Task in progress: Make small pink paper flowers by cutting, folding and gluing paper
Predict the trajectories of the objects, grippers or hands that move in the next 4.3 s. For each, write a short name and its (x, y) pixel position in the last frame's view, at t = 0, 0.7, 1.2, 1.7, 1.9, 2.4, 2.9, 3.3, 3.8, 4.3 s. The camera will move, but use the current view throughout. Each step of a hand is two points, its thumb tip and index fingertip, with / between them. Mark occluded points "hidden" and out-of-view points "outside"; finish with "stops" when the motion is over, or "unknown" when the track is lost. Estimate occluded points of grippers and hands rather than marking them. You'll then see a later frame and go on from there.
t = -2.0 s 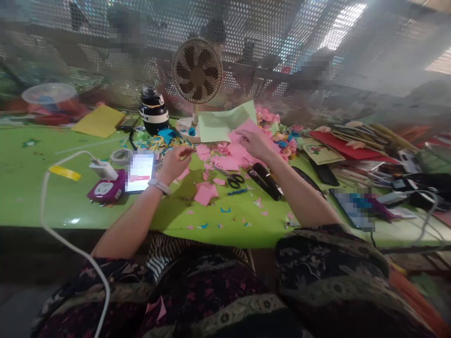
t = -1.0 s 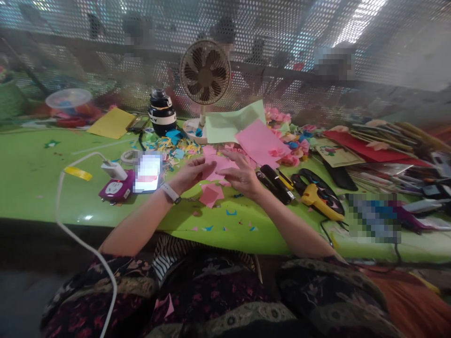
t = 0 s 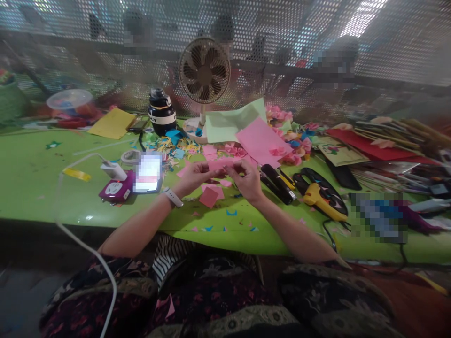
left hand: (223, 172)/(223, 171) (223, 170)/(222, 171) (223, 171)/(223, 171) (223, 174)/(222, 175) (222, 175)/(223, 175) (219, 171)/(216, 174) (216, 170)/(214, 172) (216, 172)/(214, 175) (209, 160)/(209, 161) (215, 162)/(209, 166)
right hand: (223, 167)/(228, 171) (224, 167)/(232, 162) (221, 171)/(224, 173) (221, 172)/(231, 176) (221, 172)/(231, 176) (227, 166)/(236, 172) (227, 172)/(232, 178) (235, 170)/(235, 175) (230, 166)/(237, 174) (229, 170)/(226, 157)

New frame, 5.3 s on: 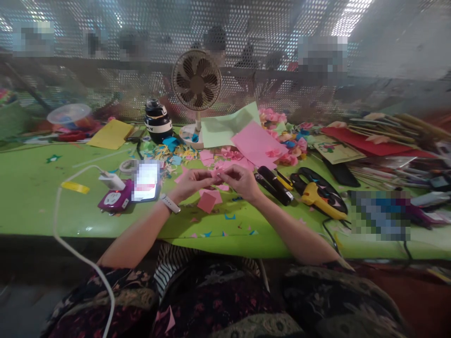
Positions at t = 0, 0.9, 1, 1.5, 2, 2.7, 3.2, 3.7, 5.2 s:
small pink paper piece: (217, 175) (219, 176) (218, 176) (216, 180) (218, 179) (211, 170) (210, 169) (206, 163) (204, 163)
black-handled scissors: hidden hidden hidden hidden hidden (235, 183) (235, 180) (239, 178) (226, 177)
left hand: (218, 180)/(219, 179) (219, 180)/(220, 183) (220, 181)/(220, 184) (220, 185)/(218, 188) (221, 183)/(218, 183) (213, 171)/(212, 175) (213, 170)/(211, 172) (210, 165)/(206, 167) (211, 168)/(210, 170)
right hand: (217, 176)/(221, 177) (222, 170)/(226, 175) (219, 172)/(226, 180) (216, 176)/(226, 183) (218, 176)/(226, 185) (240, 190)/(240, 181) (242, 188)/(241, 181) (247, 184)/(247, 180) (218, 185)/(230, 182)

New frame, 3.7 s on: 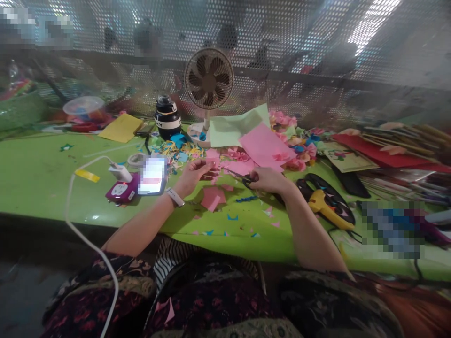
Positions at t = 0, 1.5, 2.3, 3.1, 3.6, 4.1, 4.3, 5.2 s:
black-handled scissors: (244, 178) (232, 177) (232, 175) (234, 176) (234, 176) (236, 170) (237, 170) (237, 176)
left hand: (217, 163)/(213, 165) (218, 166)/(216, 169) (218, 164)/(215, 167) (215, 161)/(214, 166) (216, 163)/(213, 166) (208, 154)/(210, 163) (211, 160)/(212, 163) (215, 165)/(209, 167)
right hand: (252, 185)/(252, 181) (223, 184)/(235, 181) (225, 183)/(237, 180) (225, 184)/(239, 182) (226, 183)/(240, 182) (232, 176)/(243, 176) (238, 175)/(245, 176) (241, 179)/(244, 176)

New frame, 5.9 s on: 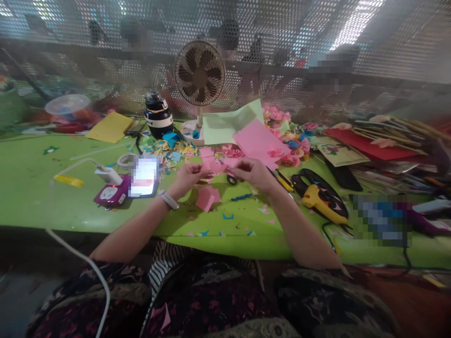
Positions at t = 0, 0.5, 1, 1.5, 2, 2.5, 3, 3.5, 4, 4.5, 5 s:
small pink paper piece: (214, 167) (219, 177) (217, 173) (217, 174) (217, 173) (217, 172) (208, 168) (201, 163) (215, 173) (236, 198) (236, 199)
black stapler: (276, 184) (276, 184) (276, 184) (276, 184) (276, 184) (276, 184) (276, 184) (275, 186) (274, 188) (262, 189) (256, 194)
left hand: (214, 171)/(211, 171) (219, 180)/(219, 180) (218, 177)/(217, 179) (218, 179)/(215, 181) (217, 177)/(214, 179) (217, 177)/(213, 180) (208, 166)/(204, 168) (202, 161)/(198, 163) (214, 174)/(210, 177) (237, 200)/(231, 204) (236, 202)/(232, 202)
right hand: (225, 169)/(232, 174) (219, 180)/(226, 181) (219, 177)/(223, 170) (219, 175)/(223, 172) (219, 174)/(223, 171) (218, 175)/(223, 173) (242, 201)/(239, 193) (243, 180)/(241, 179) (257, 165)/(259, 159) (257, 188)/(251, 177) (250, 195)/(239, 184)

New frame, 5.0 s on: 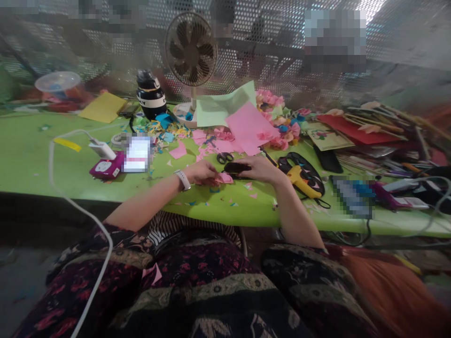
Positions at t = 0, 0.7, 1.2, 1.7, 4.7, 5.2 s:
left hand: (225, 179)/(221, 180) (225, 177)/(222, 176) (226, 175)/(221, 175) (225, 175)/(220, 174) (226, 150)/(229, 146) (238, 159)/(237, 166)

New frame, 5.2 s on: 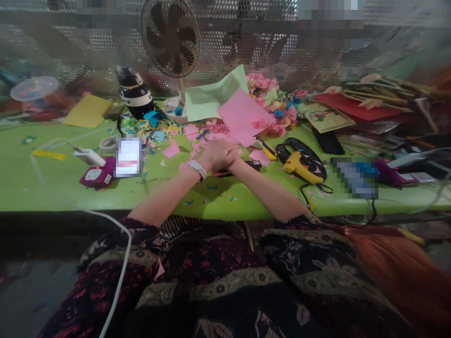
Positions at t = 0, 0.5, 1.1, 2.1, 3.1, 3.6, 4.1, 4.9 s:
black stapler: (236, 168) (234, 168) (239, 165) (241, 158) stops
left hand: (234, 152)/(233, 159) (220, 149)/(223, 138) (220, 168)/(218, 163) (208, 137)/(205, 137) stops

